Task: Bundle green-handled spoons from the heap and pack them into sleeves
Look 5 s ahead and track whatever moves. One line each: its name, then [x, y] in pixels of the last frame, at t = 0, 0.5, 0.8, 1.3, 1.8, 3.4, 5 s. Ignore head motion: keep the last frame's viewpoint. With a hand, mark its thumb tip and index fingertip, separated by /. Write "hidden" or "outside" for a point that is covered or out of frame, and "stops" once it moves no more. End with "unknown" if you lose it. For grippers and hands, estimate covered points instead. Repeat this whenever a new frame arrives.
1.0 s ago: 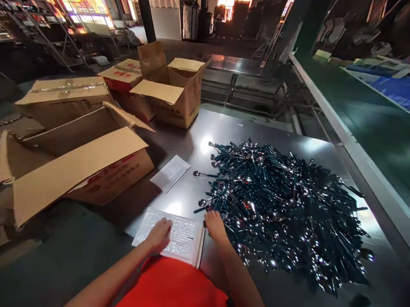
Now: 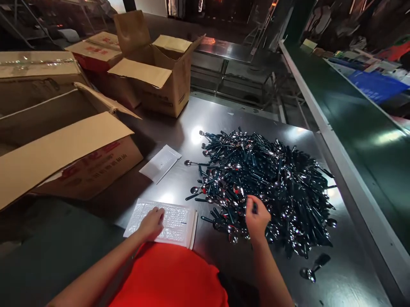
bundle of green-handled spoons: [254, 206] [233, 210] [217, 220] [211, 216] [222, 214] [214, 222] [210, 222]
left hand: [158, 225]/[162, 220] [159, 225]/[162, 221] [159, 225]/[162, 220] [158, 225]/[162, 221] [159, 225]/[161, 220] [190, 207]/[199, 215] [196, 221]/[195, 223]
right hand: [248, 201]/[245, 197] [233, 212]/[228, 207] [218, 219]/[217, 211] [212, 219]/[213, 214] [224, 212]/[224, 203] [225, 210]/[229, 209] unknown

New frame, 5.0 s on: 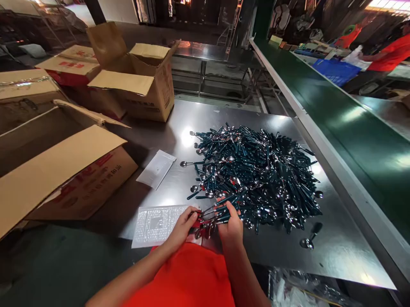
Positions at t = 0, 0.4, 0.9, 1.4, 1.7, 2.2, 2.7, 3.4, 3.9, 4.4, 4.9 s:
bundle of green-handled spoons: [214, 213] [216, 215] [220, 214] [223, 213] [221, 216] [219, 214] [219, 214] [213, 215] [211, 223] [185, 203] [181, 204]
left hand: [200, 215]/[200, 218] [207, 234]/[203, 217] [204, 210]/[207, 217] [210, 223]/[212, 217] [211, 214]/[216, 219] [204, 222]/[210, 213] [213, 219]/[210, 217] [205, 215]/[207, 222] [204, 218]/[205, 231] [188, 207]/[185, 218] [180, 209]/[181, 216]

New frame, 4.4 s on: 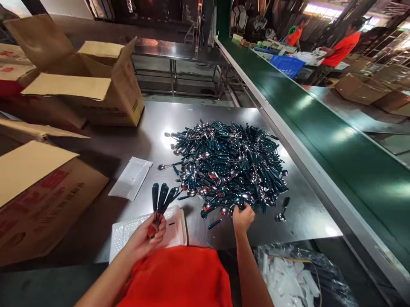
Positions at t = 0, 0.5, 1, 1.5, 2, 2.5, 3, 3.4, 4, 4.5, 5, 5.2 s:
bundle of green-handled spoons: [160, 207] [158, 209] [159, 211] [157, 208] [174, 207] [169, 205] [168, 201] [179, 210] [177, 213] [178, 221] [159, 209] [158, 210]
left hand: [163, 212]/[162, 223] [158, 214]/[159, 222] [157, 217]/[159, 225] [156, 212]/[157, 221] [169, 208]/[176, 213] [161, 206]/[168, 210] [160, 202]/[167, 205] [169, 208]/[179, 214] [171, 206]/[178, 220] [174, 212]/[174, 227] [159, 210]/[160, 222] [154, 209]/[159, 221]
right hand: [234, 200]/[240, 200] [237, 213]/[235, 213] [210, 225]/[208, 225] [217, 205]/[217, 199] [194, 199]/[198, 192] [192, 199]/[195, 192] [193, 196]/[197, 194] [193, 197]/[199, 193] [187, 206]/[189, 183] [186, 206]/[183, 201] [220, 192]/[215, 192] [219, 189]/[217, 191]

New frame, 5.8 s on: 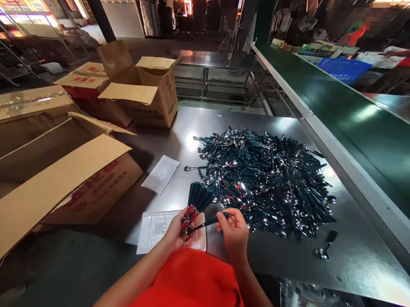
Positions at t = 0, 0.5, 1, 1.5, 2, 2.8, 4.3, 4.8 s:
bundle of green-handled spoons: [195, 207] [196, 211] [196, 215] [197, 217] [199, 222] [201, 225] [220, 232] [219, 233]
white plastic sleeve: [170, 232] [170, 232] [170, 232] [170, 232] [170, 232] [170, 232] [170, 232] [173, 241]
left hand: [189, 207]/[195, 216] [189, 207]/[196, 215] [193, 208]/[193, 218] [193, 210]/[191, 221] [195, 213]/[195, 225] [195, 215]/[196, 226] [195, 221]/[193, 227] [190, 232]/[191, 232]
right hand: [219, 212]/[223, 216] [219, 205]/[228, 224] [219, 216]/[217, 216] [215, 211]/[213, 209] [216, 218]/[209, 203] [220, 217]/[211, 208] [231, 221]/[232, 227] [233, 224]/[233, 230]

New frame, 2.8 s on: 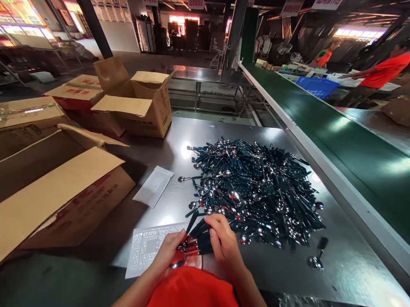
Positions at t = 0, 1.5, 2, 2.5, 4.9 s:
bundle of green-handled spoons: [195, 240] [215, 246] [214, 247] [212, 240] hidden
white plastic sleeve: [162, 249] [162, 249] [165, 260] [165, 263] hidden
left hand: [189, 229]/[190, 241] [189, 236]/[188, 243] [184, 248]/[185, 248] [203, 247]/[208, 244] unknown
right hand: [214, 230]/[205, 222] [225, 233]/[227, 239] [228, 236]/[228, 243] [214, 233]/[214, 231] unknown

